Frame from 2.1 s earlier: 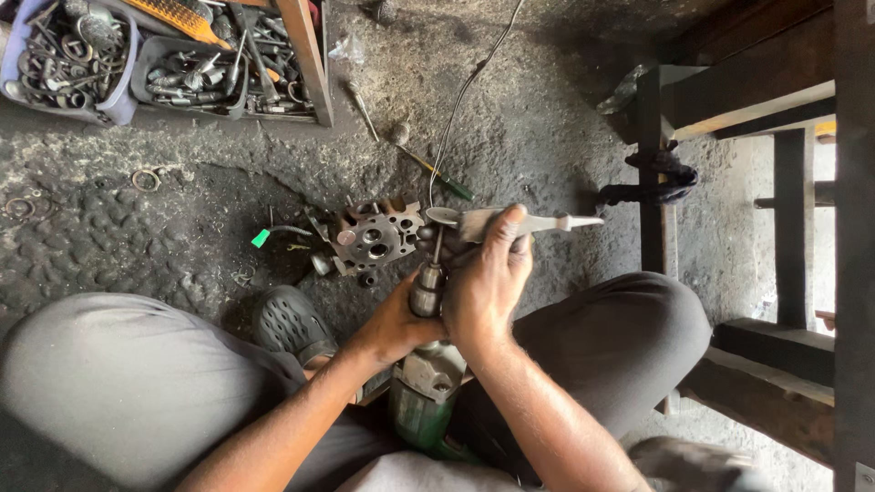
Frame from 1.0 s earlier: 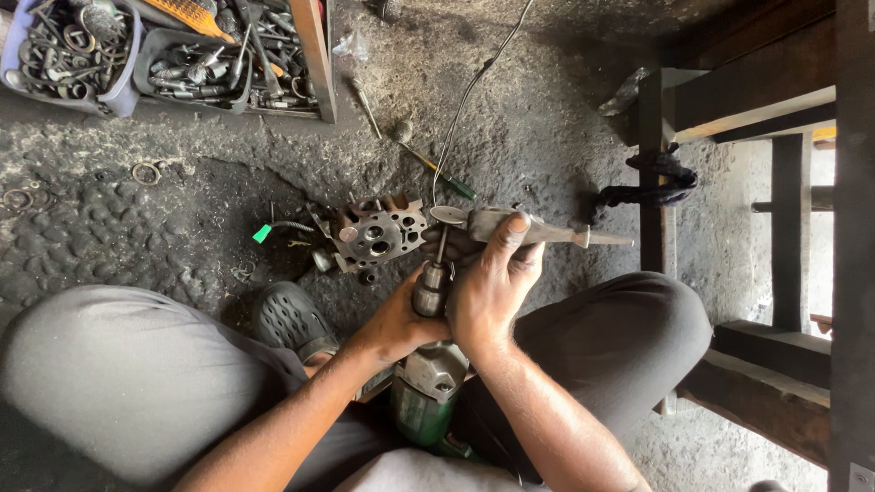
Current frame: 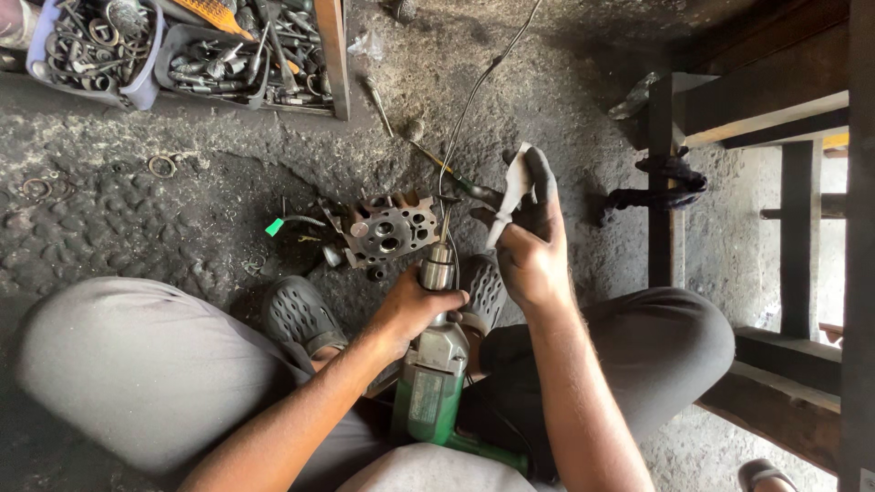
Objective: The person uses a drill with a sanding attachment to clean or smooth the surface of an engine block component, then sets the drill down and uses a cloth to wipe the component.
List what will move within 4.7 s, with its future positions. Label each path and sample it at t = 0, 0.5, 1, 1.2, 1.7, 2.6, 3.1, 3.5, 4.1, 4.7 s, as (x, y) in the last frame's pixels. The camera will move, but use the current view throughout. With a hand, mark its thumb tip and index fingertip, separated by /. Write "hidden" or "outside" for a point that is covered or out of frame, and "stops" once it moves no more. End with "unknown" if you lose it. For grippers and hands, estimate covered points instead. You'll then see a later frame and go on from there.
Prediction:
short flat metal file: (513, 191) (447, 221) (444, 216) (444, 217) (445, 213) (446, 215) (439, 216) (444, 216) (443, 211) (442, 209)
left hand: (463, 302)/(455, 279) (464, 304)/(452, 274) (461, 307)/(445, 268) (461, 307)/(444, 267) (459, 304)/(448, 269) (457, 296)/(452, 279) (456, 307)/(460, 291) (452, 307)/(447, 300) (452, 305)/(450, 279) (453, 303)/(448, 268)
right hand: (504, 233)/(534, 152) (478, 200)/(443, 203) (433, 219)/(427, 229) (435, 215)/(428, 227) (434, 212)/(428, 225) (435, 215)/(428, 222) (426, 224)/(417, 221) (429, 217)/(423, 217) stops

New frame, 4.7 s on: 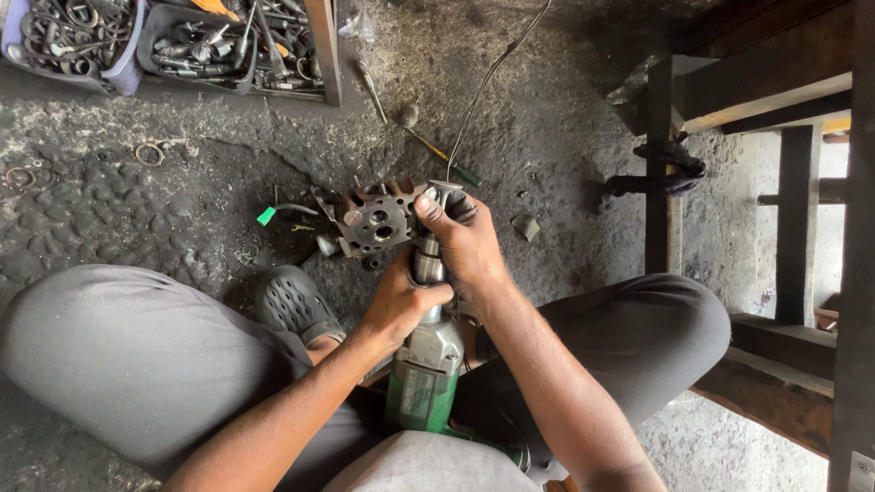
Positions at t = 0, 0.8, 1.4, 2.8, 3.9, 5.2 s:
left hand: (447, 291)/(442, 256) (447, 292)/(440, 257) (449, 292)/(441, 255) (448, 289)/(436, 249) (447, 289)/(426, 240) (448, 290)/(425, 239)

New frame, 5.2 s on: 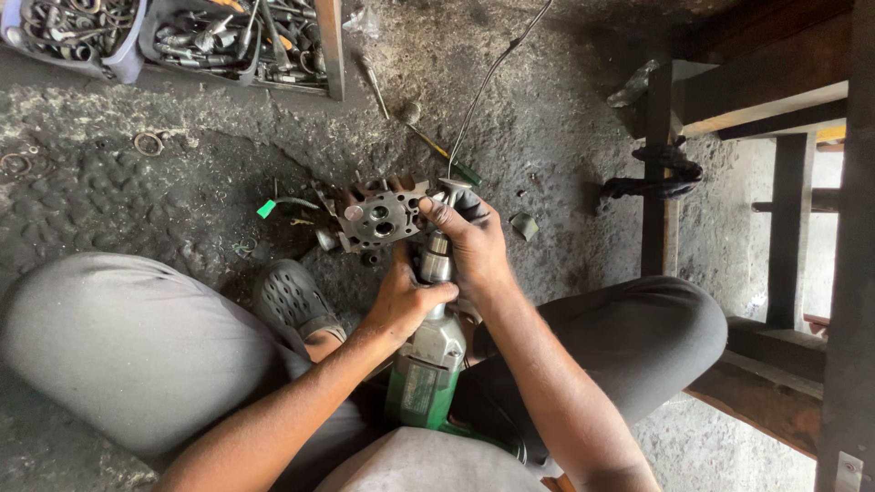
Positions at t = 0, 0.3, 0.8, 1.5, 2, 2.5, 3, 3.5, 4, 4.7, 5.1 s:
right hand: (427, 206)/(433, 193) (426, 217)/(430, 201) (432, 204)/(426, 206) (429, 201)/(427, 208) (429, 201)/(427, 210) (431, 205)/(432, 208) (424, 210)/(426, 209) (425, 212)/(429, 205) (426, 215)/(432, 209) (428, 211)/(428, 210) (434, 206)/(426, 204)

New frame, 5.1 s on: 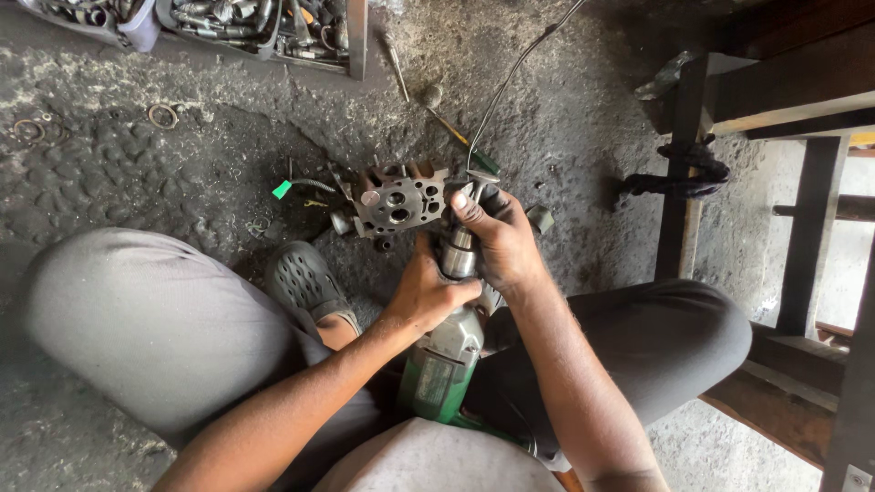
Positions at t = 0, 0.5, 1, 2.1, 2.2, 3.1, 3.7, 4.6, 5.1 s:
right hand: (459, 196)/(449, 192) (460, 192)/(454, 196) (456, 189)/(452, 191) (440, 200)/(445, 198) (443, 199)/(448, 197) (445, 203)/(446, 182) (450, 198)/(451, 191) (447, 198)/(451, 193) (448, 205)/(454, 199)

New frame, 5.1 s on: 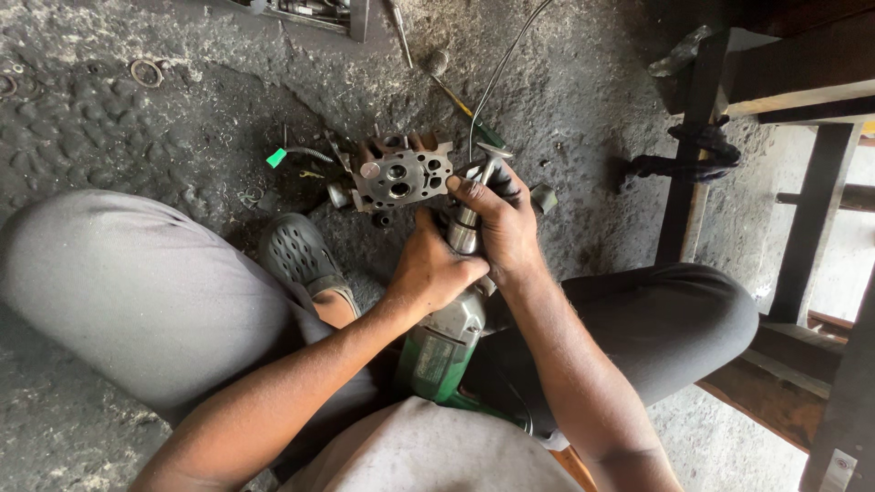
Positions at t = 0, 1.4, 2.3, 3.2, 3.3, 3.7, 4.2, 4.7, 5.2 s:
short flat metal file: (476, 169) (481, 158) (497, 147) (476, 160) (476, 159) (476, 157) (501, 153) (525, 152) (519, 151)
left hand: (481, 267)/(437, 212) (481, 267)/(450, 213) (483, 269)/(458, 213) (481, 263)/(447, 214) (482, 260)/(446, 212) (481, 264)/(447, 211) (479, 260)/(446, 208) (479, 259)/(445, 201) (482, 264)/(450, 208)
right hand: (455, 183)/(461, 177) (466, 160)/(461, 165) (475, 144)/(477, 139) (462, 161)/(455, 175) (463, 162)/(456, 171) (466, 158)/(459, 165) (461, 158)/(448, 163) (471, 156)/(452, 158) (466, 162)/(472, 151)

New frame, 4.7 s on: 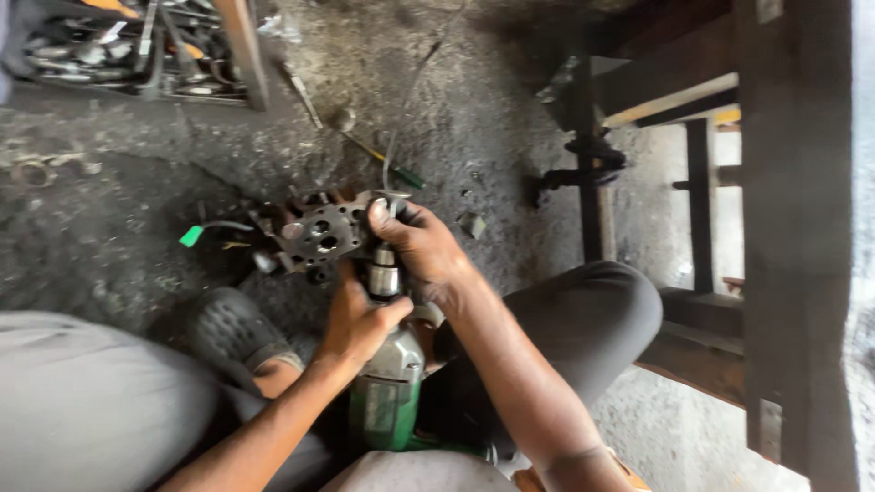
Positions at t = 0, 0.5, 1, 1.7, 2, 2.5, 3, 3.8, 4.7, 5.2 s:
green and silver electric drill with valve in its chuck: (387, 372) (392, 370) (394, 370) (367, 384) (359, 404) (351, 411) (363, 390) (371, 382) stops
short flat metal file: (388, 208) (384, 208) (391, 205) (450, 186) (432, 201) stops
left hand: (406, 297)/(366, 248) (410, 300)/(373, 253) (410, 300)/(376, 254) (358, 377)/(371, 354) (338, 427)/(344, 405) (337, 437)/(344, 417) (368, 339)/(369, 335) (377, 327)/(384, 322) (378, 327)/(385, 317) (378, 329)/(386, 313)
right hand: (373, 206)/(359, 209) (368, 213)/(378, 198) (368, 206)/(379, 195) (445, 195)/(459, 176) (366, 226)/(366, 222) (348, 284)/(334, 272) (320, 265)/(319, 254) (325, 235)/(327, 228) (331, 234)/(332, 222) (333, 240)/(334, 229)

